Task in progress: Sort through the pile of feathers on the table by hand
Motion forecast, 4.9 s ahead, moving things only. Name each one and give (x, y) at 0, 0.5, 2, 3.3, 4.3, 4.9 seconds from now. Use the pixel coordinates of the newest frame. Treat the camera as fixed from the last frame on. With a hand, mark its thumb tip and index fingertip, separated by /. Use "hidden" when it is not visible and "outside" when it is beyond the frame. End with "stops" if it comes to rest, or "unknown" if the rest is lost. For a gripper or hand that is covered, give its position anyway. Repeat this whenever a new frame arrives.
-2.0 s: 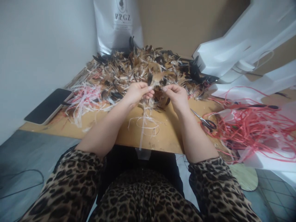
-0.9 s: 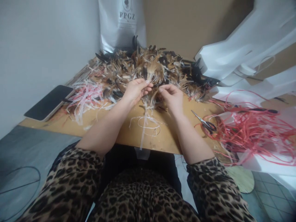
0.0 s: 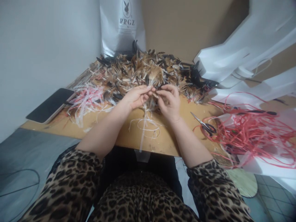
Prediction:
bunch of brown feathers: (154, 76) (161, 82) (157, 77) (157, 81) (158, 81) (161, 84)
left hand: (152, 88)/(152, 87) (158, 90)/(155, 95) (156, 87)/(153, 91) (152, 93)/(154, 93) (156, 92)/(156, 93) (158, 95)/(156, 97)
right hand: (159, 95)/(156, 93) (154, 98)/(157, 101) (157, 93)/(158, 93) (161, 95)/(159, 95) (161, 89)/(163, 93) (158, 90)/(159, 94)

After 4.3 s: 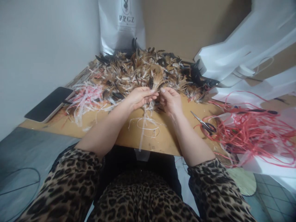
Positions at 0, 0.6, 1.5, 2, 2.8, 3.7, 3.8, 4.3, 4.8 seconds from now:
right hand: (161, 88)/(162, 92) (158, 89)/(159, 93) (155, 106)/(155, 105) (161, 99)/(163, 97) (160, 89)/(162, 91) (152, 103)/(153, 104) (150, 112)/(149, 111) (150, 101)/(151, 102) (153, 103)/(155, 103)

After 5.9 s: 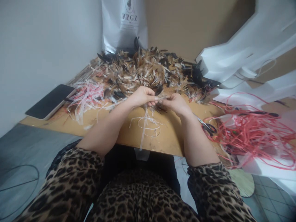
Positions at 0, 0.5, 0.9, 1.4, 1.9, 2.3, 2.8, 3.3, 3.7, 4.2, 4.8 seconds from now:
bunch of brown feathers: (159, 90) (160, 81) (158, 75) (157, 75) (156, 74) (162, 84) (160, 78) (160, 79) (162, 82) (159, 77) (158, 76)
left hand: (158, 99)/(157, 102) (157, 90)/(155, 93) (156, 86)/(152, 90) (154, 89)/(154, 89) (154, 86)/(152, 87) (159, 95)/(158, 94) (157, 90)/(157, 92) (158, 91)/(157, 93) (159, 94)/(157, 96) (157, 89)/(155, 92) (156, 88)/(154, 91)
right hand: (157, 102)/(159, 104) (157, 100)/(158, 101) (147, 111)/(147, 112) (162, 91)/(164, 94) (152, 109)/(153, 109) (163, 89)/(164, 92) (163, 87)/(160, 91) (163, 88)/(165, 93) (161, 89)/(163, 94) (155, 104)/(157, 106) (157, 112)/(156, 113)

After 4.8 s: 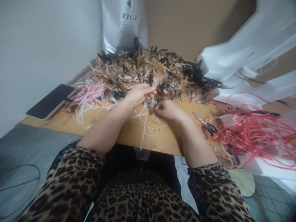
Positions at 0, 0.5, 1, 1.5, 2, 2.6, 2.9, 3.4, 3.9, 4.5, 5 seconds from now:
bunch of brown feathers: (158, 76) (159, 77) (158, 76) (160, 81) (159, 78) (161, 81) (162, 83) (166, 83) (166, 83) (157, 74) (160, 76)
left hand: (156, 88)/(154, 91) (156, 88)/(154, 91) (157, 87)/(154, 90) (158, 93)/(157, 94) (156, 90)/(156, 91) (159, 92)/(158, 94) (159, 94)/(158, 96) (160, 94)/(159, 97) (161, 96)/(159, 99) (154, 88)/(153, 91) (157, 92)/(152, 94)
right hand: (158, 112)/(157, 113) (159, 109)/(158, 110) (155, 102)/(157, 102) (173, 85)/(175, 89) (164, 86)/(163, 91) (163, 88)/(167, 95) (163, 89)/(166, 94) (162, 89)/(165, 95) (161, 91)/(165, 96) (166, 110)/(165, 111) (168, 100)/(169, 100)

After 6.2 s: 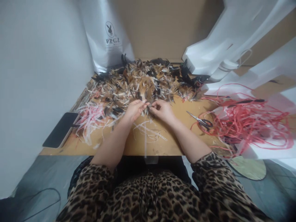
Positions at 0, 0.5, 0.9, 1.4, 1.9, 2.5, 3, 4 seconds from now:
bunch of brown feathers: (145, 89) (145, 88) (147, 86) (151, 90) (152, 92) (145, 86) (144, 86) (149, 90)
left hand: (147, 101)/(144, 102) (146, 100)/(141, 103) (148, 99)/(148, 102) (152, 103)/(150, 106) (152, 104)/(150, 107) (146, 97)/(144, 100) (145, 97)/(144, 99) (152, 103)/(151, 106)
right hand: (151, 108)/(152, 108) (154, 104)/(155, 105) (157, 99)/(158, 100) (153, 101)/(154, 103) (152, 101)/(156, 104) (149, 110)/(150, 112) (150, 108)/(151, 109) (154, 99)/(157, 102)

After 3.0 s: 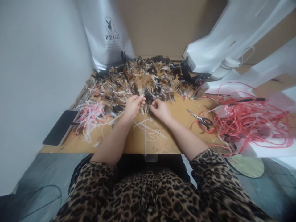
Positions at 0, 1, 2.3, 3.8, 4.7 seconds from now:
bunch of brown feathers: (144, 84) (150, 88) (156, 91) (155, 92) (142, 83)
left hand: (145, 95)/(144, 98) (153, 101)/(151, 104) (155, 103)/(153, 106) (157, 105)/(153, 108) (147, 96)/(145, 101)
right hand: (150, 106)/(152, 107) (154, 97)/(158, 100) (153, 101)/(155, 102) (151, 101)/(154, 104) (153, 114)/(152, 116)

